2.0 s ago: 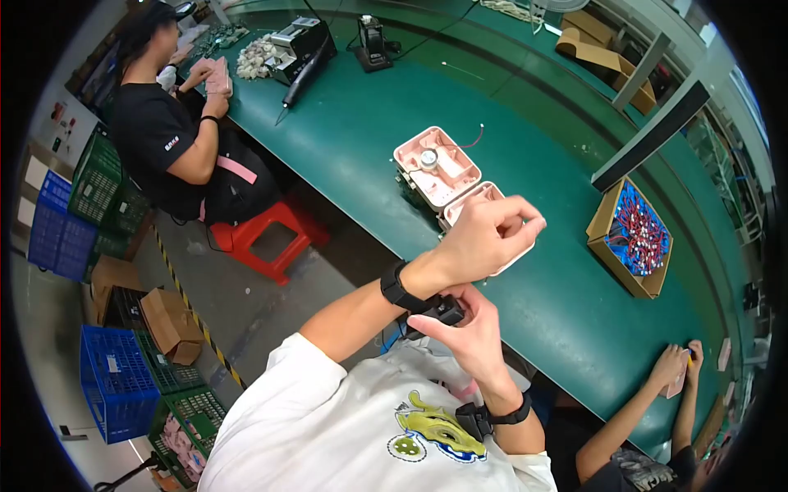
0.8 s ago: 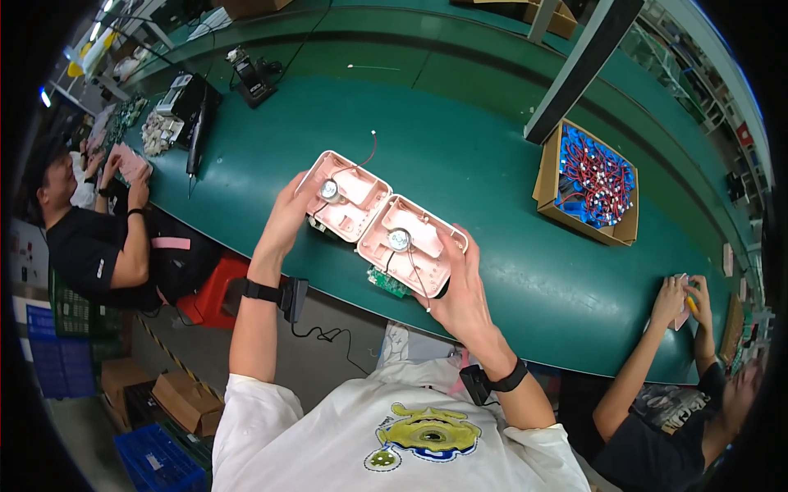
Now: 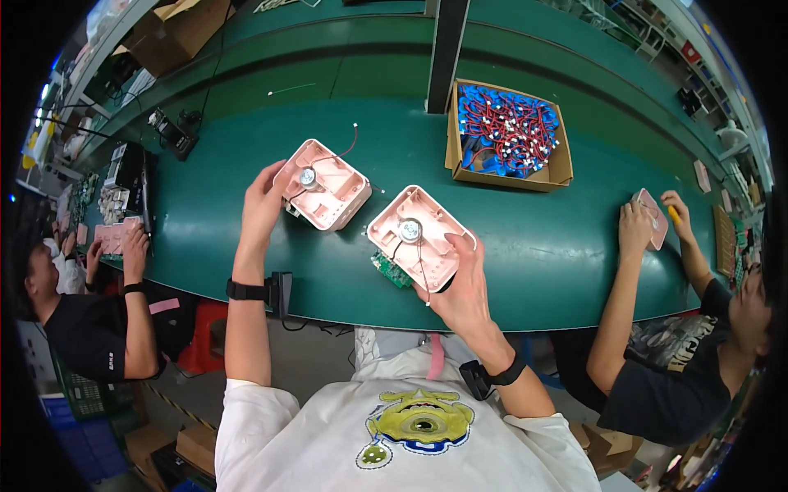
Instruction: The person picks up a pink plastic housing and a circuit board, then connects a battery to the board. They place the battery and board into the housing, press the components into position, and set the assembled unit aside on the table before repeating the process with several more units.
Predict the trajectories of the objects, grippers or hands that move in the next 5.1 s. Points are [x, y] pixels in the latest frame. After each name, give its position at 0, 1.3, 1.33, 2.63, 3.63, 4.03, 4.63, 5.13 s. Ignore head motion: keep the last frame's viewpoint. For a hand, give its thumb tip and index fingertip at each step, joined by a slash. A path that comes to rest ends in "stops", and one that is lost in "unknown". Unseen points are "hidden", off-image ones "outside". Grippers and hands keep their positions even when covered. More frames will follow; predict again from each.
pink plastic housing: [421, 239] [541, 268] stops
pink plastic housing: [320, 183] [356, 179] stops
pink plastic housing: [352, 204] [371, 204] [371, 204] hidden hidden hidden hidden hidden
small green circuit board: [392, 269] [506, 257] [504, 257] [503, 238] [502, 246] [505, 248] [497, 250] [498, 248]
left hand: [287, 167]/[286, 166] [510, 262]/[506, 249] [508, 261]/[505, 247] [503, 245]/[503, 233] [505, 253]/[505, 242] [508, 258]/[514, 249] [505, 256]/[509, 249] [505, 253]/[505, 246]
right hand: [420, 287]/[452, 231] [518, 309]/[551, 287] [517, 308]/[544, 287] [524, 286]/[521, 282] [515, 256]/[520, 248] [522, 255]/[526, 247] [522, 266]/[519, 265] [499, 293]/[493, 298]

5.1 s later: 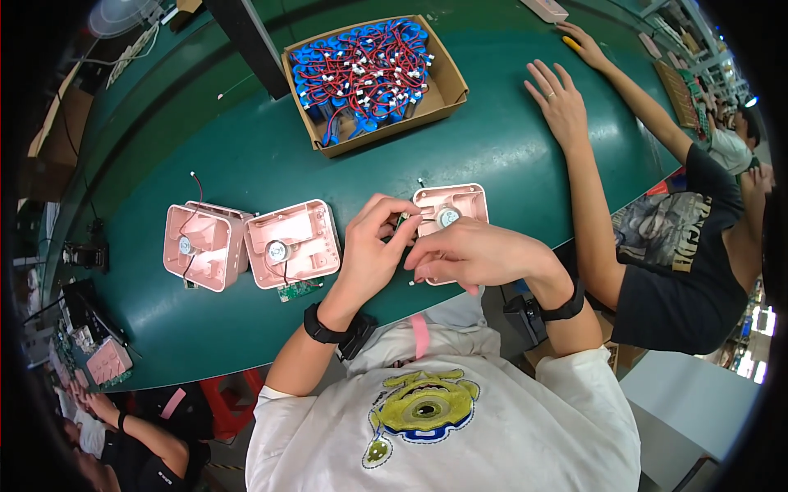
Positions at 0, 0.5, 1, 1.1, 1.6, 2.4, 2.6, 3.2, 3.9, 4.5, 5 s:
small green circuit board: [401, 221] [405, 217] [390, 221] [386, 224] [408, 228] [410, 232] [409, 227] [408, 227] [411, 229] [417, 233] [412, 247]
left hand: [416, 220]/[415, 211] [416, 220]/[415, 210] [394, 226]/[390, 210] [395, 228]/[390, 211] [414, 237]/[411, 220] [416, 238]/[413, 222] [414, 235]/[410, 218] [415, 235]/[410, 219] [416, 236]/[411, 221] [421, 239]/[414, 225] [416, 253]/[411, 238]
right hand: [425, 271]/[423, 278] [435, 266]/[426, 263] [426, 245]/[420, 226] [427, 236]/[425, 215] [428, 227]/[438, 210] [432, 228]/[441, 220] [430, 226]/[439, 217] [431, 226]/[435, 218] [431, 229]/[436, 224] [436, 234]/[440, 232] [434, 245]/[434, 243]

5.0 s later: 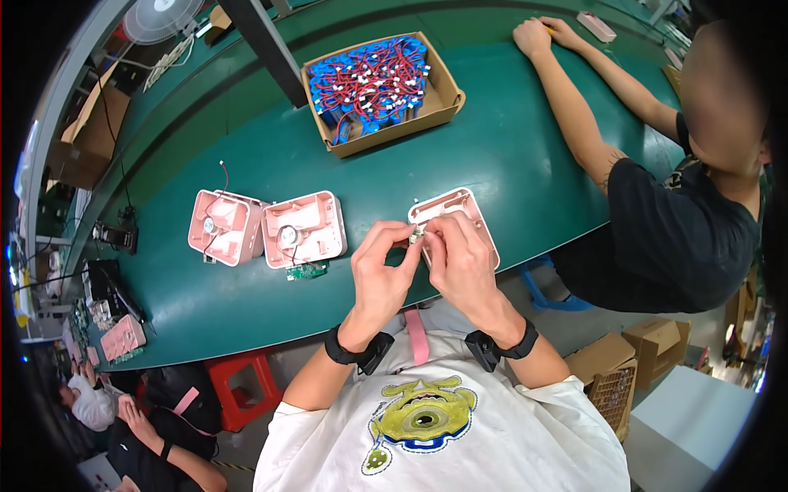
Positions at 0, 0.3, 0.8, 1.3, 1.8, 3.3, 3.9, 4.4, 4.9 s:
blue battery with red wires: hidden hidden hidden hidden hidden [446, 136] [444, 215] [446, 176] [447, 176]
small green circuit board: [414, 236] [409, 238] [408, 242] [409, 243] [406, 234] [415, 209] stops
left hand: [418, 242]/[412, 228] [412, 242]/[406, 228] [409, 249]/[403, 235] [408, 249]/[404, 235] [407, 240]/[405, 224] [419, 219]/[417, 206] stops
right hand: [433, 233]/[432, 231] [427, 233]/[428, 231] [423, 238]/[424, 234] [424, 240]/[424, 237] [420, 229]/[419, 224] [468, 102]/[451, 99] [440, 178]/[441, 182] [428, 210]/[431, 211] [427, 211]/[429, 213]

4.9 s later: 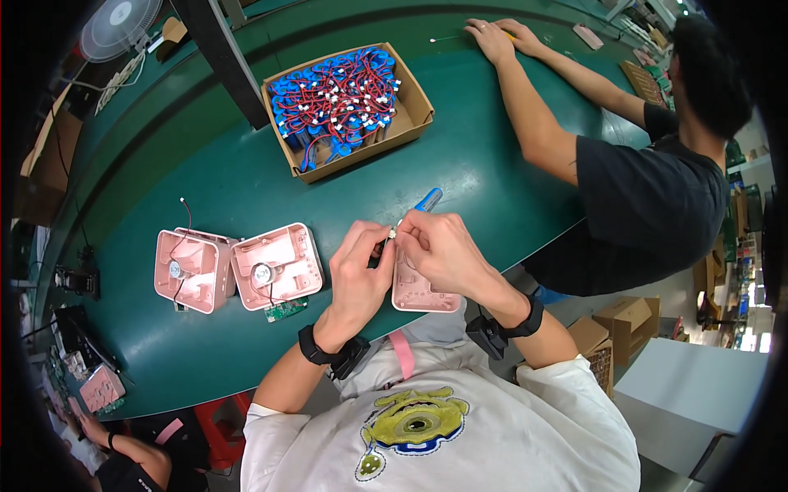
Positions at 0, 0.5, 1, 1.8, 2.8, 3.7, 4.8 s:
pink plastic housing: [426, 268] [426, 268] [426, 268] [443, 255] [491, 149] stops
blue battery with red wires: [427, 200] [431, 212] [440, 224] [437, 250] [502, 62] stops
small green circuit board: [389, 235] [384, 231] [364, 235] hidden hidden hidden hidden
small green circuit board: [286, 309] [286, 309] [286, 309] [286, 309] [286, 309] [309, 271] [320, 254]
left hand: [392, 241]/[388, 230] [391, 239]/[386, 223] [380, 241]/[372, 235] [415, 256]/[400, 257] [263, 298]/[246, 291] [318, 259]/[311, 248] [330, 249]/[324, 237]
right hand: [405, 235]/[406, 237] [440, 207]/[420, 190] [406, 216]/[406, 196] [415, 260]/[425, 216] [429, 208]/[410, 176] [338, 225]/[331, 223] [343, 236]/[348, 238]

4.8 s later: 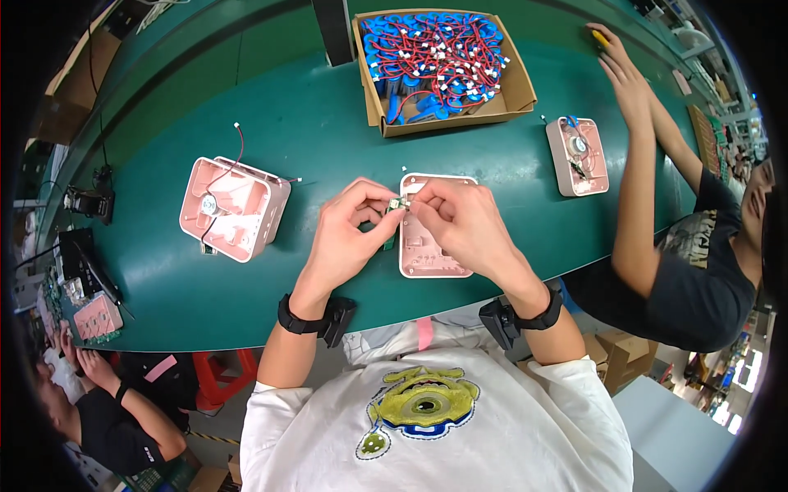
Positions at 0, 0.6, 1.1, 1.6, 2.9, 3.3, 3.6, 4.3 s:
blue battery with red wires: hidden hidden hidden hidden [490, 153] [455, 173] [441, 182] hidden
right hand: [419, 204]/[422, 207] [420, 210]/[423, 213] [419, 201]/[420, 197] [475, 112]/[473, 94] [510, 82]/[490, 74] [485, 125]/[470, 121] [456, 136]/[445, 135] [417, 213]/[417, 210]

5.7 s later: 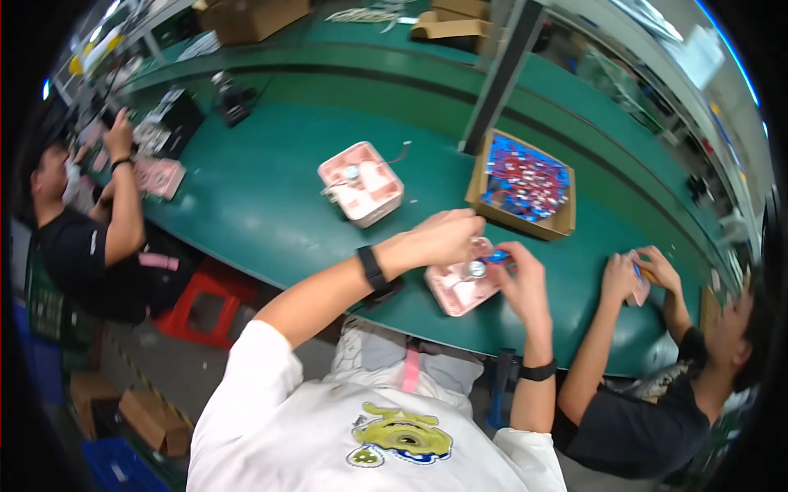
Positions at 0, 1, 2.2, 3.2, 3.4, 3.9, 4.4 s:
pink plastic housing: [465, 278] [448, 290] [456, 297] [525, 295] [569, 283] [578, 285] [578, 285]
pink plastic housing: [359, 181] [359, 181] [359, 181] [359, 181] [359, 181] [376, 180] [475, 282]
blue battery with red wires: [495, 257] hidden [458, 272] [512, 299] [559, 283] [568, 279] [568, 279]
left hand: [472, 246]/[474, 238] [429, 277]/[434, 267] [443, 276]/[444, 267] [379, 252]/[378, 242] [357, 214]/[353, 200] [370, 230]/[372, 221] [433, 315]/[441, 311]
right hand: [498, 266]/[504, 247] [455, 281]/[443, 250] [460, 282]/[448, 249] [505, 314]/[543, 281] [549, 299]/[584, 271] [528, 293]/[544, 268] [511, 285]/[505, 278]

